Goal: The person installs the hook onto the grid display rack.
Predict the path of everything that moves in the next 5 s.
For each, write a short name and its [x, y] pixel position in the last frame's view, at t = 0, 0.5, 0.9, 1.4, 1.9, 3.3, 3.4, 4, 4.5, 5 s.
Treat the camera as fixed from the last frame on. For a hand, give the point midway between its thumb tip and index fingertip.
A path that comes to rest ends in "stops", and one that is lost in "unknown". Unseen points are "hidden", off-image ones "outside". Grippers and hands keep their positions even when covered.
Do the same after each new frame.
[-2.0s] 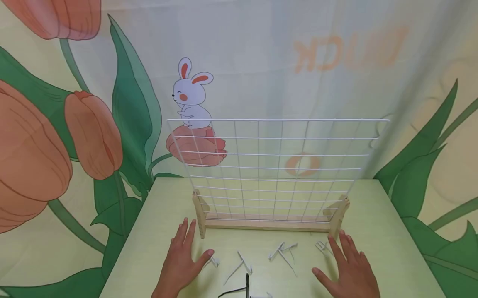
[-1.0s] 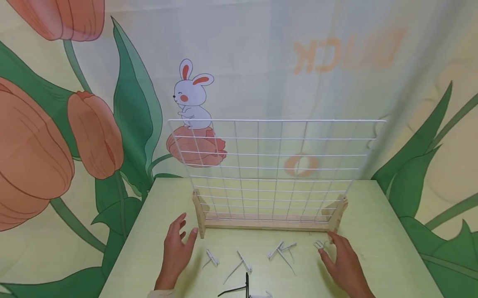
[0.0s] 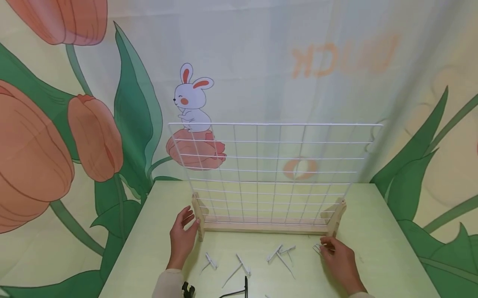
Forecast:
short white metal hook: [318, 249] [319, 251] [318, 252] [320, 250] [316, 243] [333, 210] [334, 208] [340, 194] [350, 181] [350, 174]
right hand: [314, 235] [315, 238] [314, 238] [314, 238] [312, 232] [332, 206] [333, 205] [340, 191] [347, 183] [345, 177]

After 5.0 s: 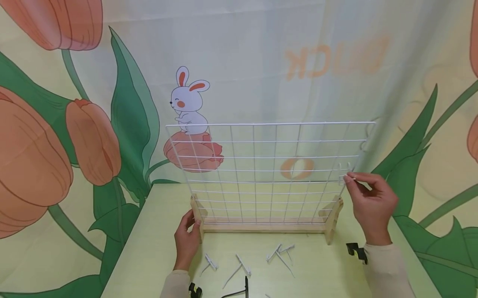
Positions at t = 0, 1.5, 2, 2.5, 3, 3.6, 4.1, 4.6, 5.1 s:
short white metal hook: [346, 172] [340, 180] stops
right hand: [341, 175] [334, 185] [334, 195] [321, 208] [303, 220] [287, 238] [285, 244] stops

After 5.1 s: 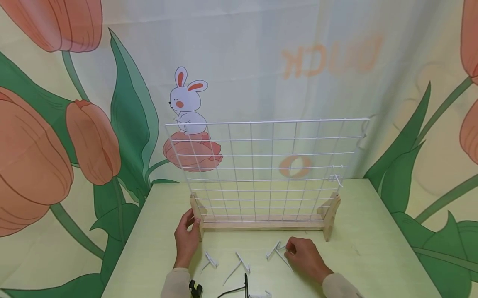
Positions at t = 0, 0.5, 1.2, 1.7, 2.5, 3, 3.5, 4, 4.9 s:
short white metal hook: [282, 248] [283, 249] [284, 247] [284, 246] [287, 240] [289, 232] [293, 217] [299, 200] [301, 174]
right hand: [282, 244] [284, 243] [286, 238] [285, 236] [285, 230] [286, 223] [290, 211] [299, 197] [301, 176]

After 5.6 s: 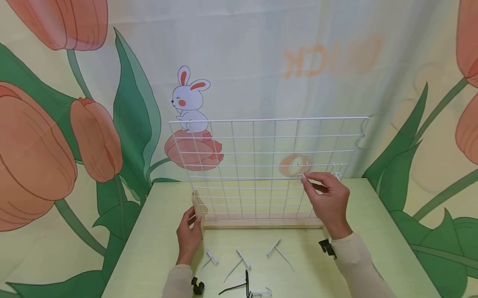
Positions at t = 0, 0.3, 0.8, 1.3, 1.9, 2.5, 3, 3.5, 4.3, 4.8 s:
right hand: [299, 176] [298, 178] [298, 183] [296, 194] [284, 214] [277, 232] [276, 240] [275, 245] [277, 239] [276, 237]

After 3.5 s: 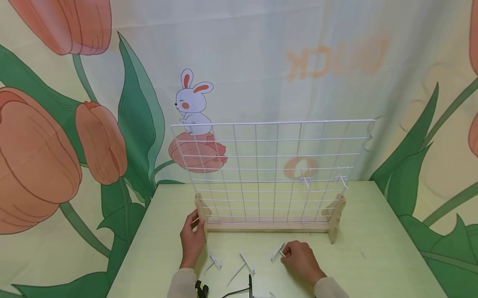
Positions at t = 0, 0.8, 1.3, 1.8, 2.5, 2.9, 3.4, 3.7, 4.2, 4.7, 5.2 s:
long white metal hook: [279, 252] [280, 252] [281, 253] [284, 247] [285, 236] [284, 229] [282, 219] [280, 212] [278, 200] [275, 188] [272, 180]
right hand: [280, 249] [281, 243] [280, 241] [283, 236] [283, 228] [282, 220] [281, 212] [279, 207] [276, 196] [273, 185] [270, 178]

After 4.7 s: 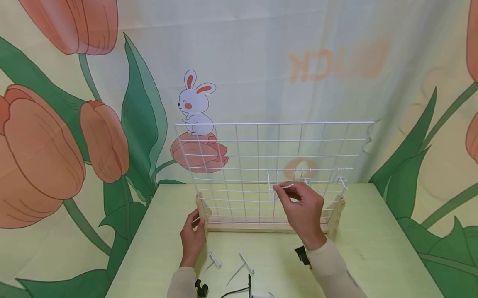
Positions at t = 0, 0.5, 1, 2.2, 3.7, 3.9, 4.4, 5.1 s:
long white metal hook: [276, 188] [273, 180] [267, 176] [267, 183] stops
right hand: [274, 185] [270, 178] [266, 177] [262, 186] [264, 219] [265, 230] [264, 258] [264, 280]

